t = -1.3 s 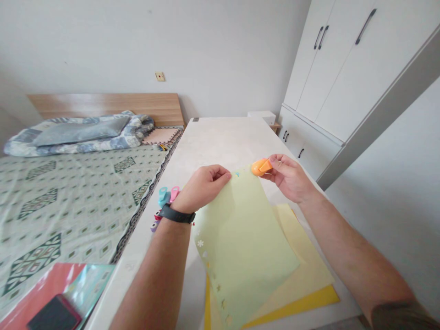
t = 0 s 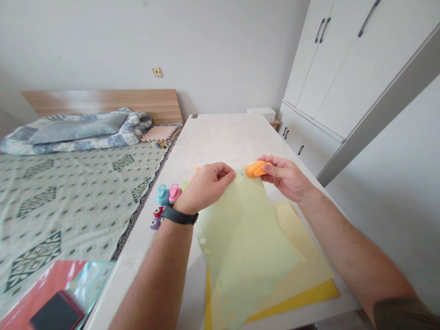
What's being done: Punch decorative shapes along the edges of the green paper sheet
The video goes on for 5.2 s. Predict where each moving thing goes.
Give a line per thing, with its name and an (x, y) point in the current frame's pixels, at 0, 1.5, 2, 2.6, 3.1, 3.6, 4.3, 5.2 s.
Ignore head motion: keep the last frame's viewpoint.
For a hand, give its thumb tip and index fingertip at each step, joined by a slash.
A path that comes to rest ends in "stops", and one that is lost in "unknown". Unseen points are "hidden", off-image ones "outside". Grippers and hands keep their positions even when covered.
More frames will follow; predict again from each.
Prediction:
light green paper sheet: (245, 243) (245, 240) (245, 238) (245, 240) (237, 245) (236, 259) (233, 258) (228, 270)
orange craft punch: (255, 170) (268, 160) (268, 161) (268, 162) (258, 173) (257, 173) (253, 165) (260, 167)
left hand: (236, 175)/(235, 180) (234, 176)/(234, 181) (235, 176)/(234, 182) (238, 178)/(237, 184) (217, 182)/(214, 186) (215, 189)/(217, 194) (222, 196)/(220, 200) (211, 215)/(212, 217)
right hand: (265, 166)/(260, 163) (278, 154)/(272, 155) (277, 154)/(271, 155) (276, 155)/(270, 157) (254, 175)/(256, 167) (254, 182)/(252, 167) (262, 177)/(254, 169) (257, 175)/(261, 162)

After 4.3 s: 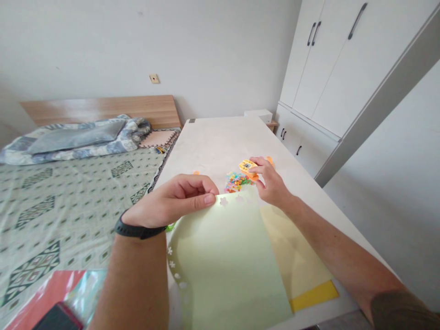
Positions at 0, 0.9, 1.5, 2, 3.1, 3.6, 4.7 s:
light green paper sheet: (227, 261) (223, 273) (231, 287) (230, 289) (236, 270) (234, 274) (231, 284)
orange craft punch: (247, 168) (255, 169) (247, 185) (248, 180) (279, 165) (275, 163) (275, 164)
left hand: (216, 200)/(215, 204) (206, 219)/(208, 221) (201, 253)/(216, 261) (210, 242)/(218, 242) (236, 200)/(233, 201) (235, 203)/(233, 204) (231, 207)/(231, 207)
right hand: (258, 180)/(249, 172) (253, 178)/(257, 165) (248, 180)/(249, 181) (249, 173)/(249, 178) (277, 158)/(282, 160) (274, 157)/(277, 160) (200, 170)/(204, 169)

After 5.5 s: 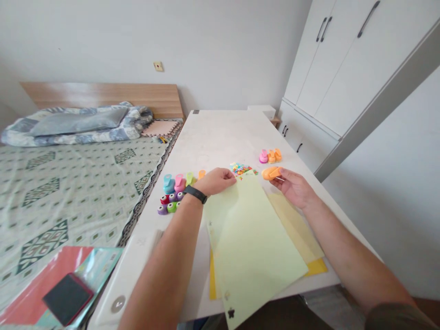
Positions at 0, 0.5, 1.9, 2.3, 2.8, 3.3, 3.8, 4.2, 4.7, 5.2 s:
light green paper sheet: (252, 240) (270, 230) (271, 249) (270, 250) (271, 251) (271, 250) (271, 250) (270, 251) (270, 247) (271, 246)
orange craft punch: (271, 173) (266, 170) (253, 193) (251, 197) (252, 198) (251, 197) (252, 198) (252, 199) (256, 189) (259, 185)
left hand: (237, 182)/(233, 184) (241, 189)/(237, 194) (244, 203)/(241, 209) stops
right hand: (281, 170)/(274, 170) (274, 166)/(268, 165) (259, 191)/(253, 186) (256, 196)/(250, 189) (255, 199)/(250, 191) (255, 199)/(250, 191) (254, 197)/(251, 191) (253, 197)/(252, 192) (258, 189)/(255, 183) (264, 181)/(261, 179)

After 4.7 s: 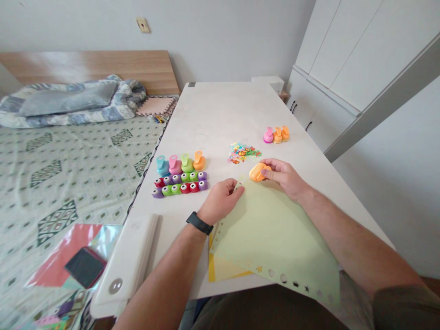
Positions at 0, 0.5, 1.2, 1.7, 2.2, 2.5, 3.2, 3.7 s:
light green paper sheet: (273, 235) (275, 234) (277, 244) (276, 247) (276, 247) (276, 246) (275, 250) (278, 246)
orange craft punch: (258, 172) (263, 167) (254, 180) (254, 168) (266, 161) (268, 159) (288, 148) (294, 137)
left hand: (244, 188)/(241, 195) (246, 190)/(242, 197) (256, 216)/(254, 220) (256, 213)/(251, 221) (255, 212)/(249, 219) (252, 208)/(239, 215) (250, 205)/(236, 213) (250, 204)/(238, 212)
right hand: (262, 172)/(258, 166) (269, 163)/(265, 160) (261, 172)/(254, 174) (261, 165)/(256, 164) (275, 154)/(268, 157) (277, 153)/(272, 156) (290, 140)/(291, 142) (295, 131)/(295, 133)

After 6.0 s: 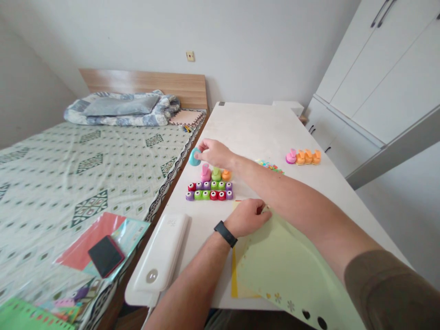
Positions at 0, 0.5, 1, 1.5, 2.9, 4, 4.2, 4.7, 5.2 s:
light green paper sheet: (292, 266) (302, 264) (301, 254) stops
blue craft punch: (195, 157) (273, 172) (285, 187) (286, 191) (284, 201) (284, 201) (285, 201) (287, 192) (293, 185)
right hand: (195, 157)/(200, 154) (283, 164)/(277, 163) (294, 185)/(287, 179) (294, 189)/(287, 183) (289, 199)/(281, 191) (288, 200)/(282, 191) (288, 198)/(282, 192) (294, 189)/(287, 183) (300, 181)/(296, 177)

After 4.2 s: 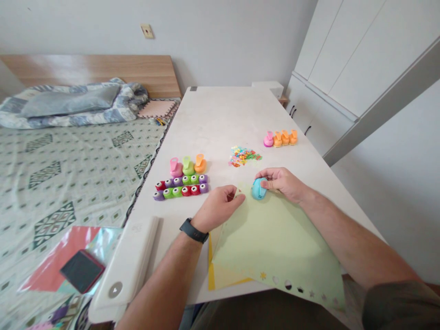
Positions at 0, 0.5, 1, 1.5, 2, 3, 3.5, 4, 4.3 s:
light green paper sheet: (276, 240) (276, 239) (275, 240) (275, 249) (275, 250) (273, 253) (275, 257) stops
blue craft punch: (259, 188) (261, 178) (267, 170) (260, 186) (267, 167) (275, 161) (287, 156) (275, 153) (275, 153)
left hand: (244, 196)/(238, 204) (244, 194)/(237, 203) (242, 196)/(235, 204) (246, 206)/(234, 212) (245, 206)/(234, 212) (252, 218)/(241, 224) (252, 216)/(236, 221) (249, 212)/(232, 215) (249, 211)/(232, 214)
right hand: (260, 185)/(256, 178) (266, 174)/(260, 169) (272, 165)/(270, 161) (264, 177)/(258, 175) (275, 158)/(269, 162) (282, 153)/(279, 157) (286, 148)/(290, 148) (276, 150)/(279, 150) (274, 152)/(279, 150)

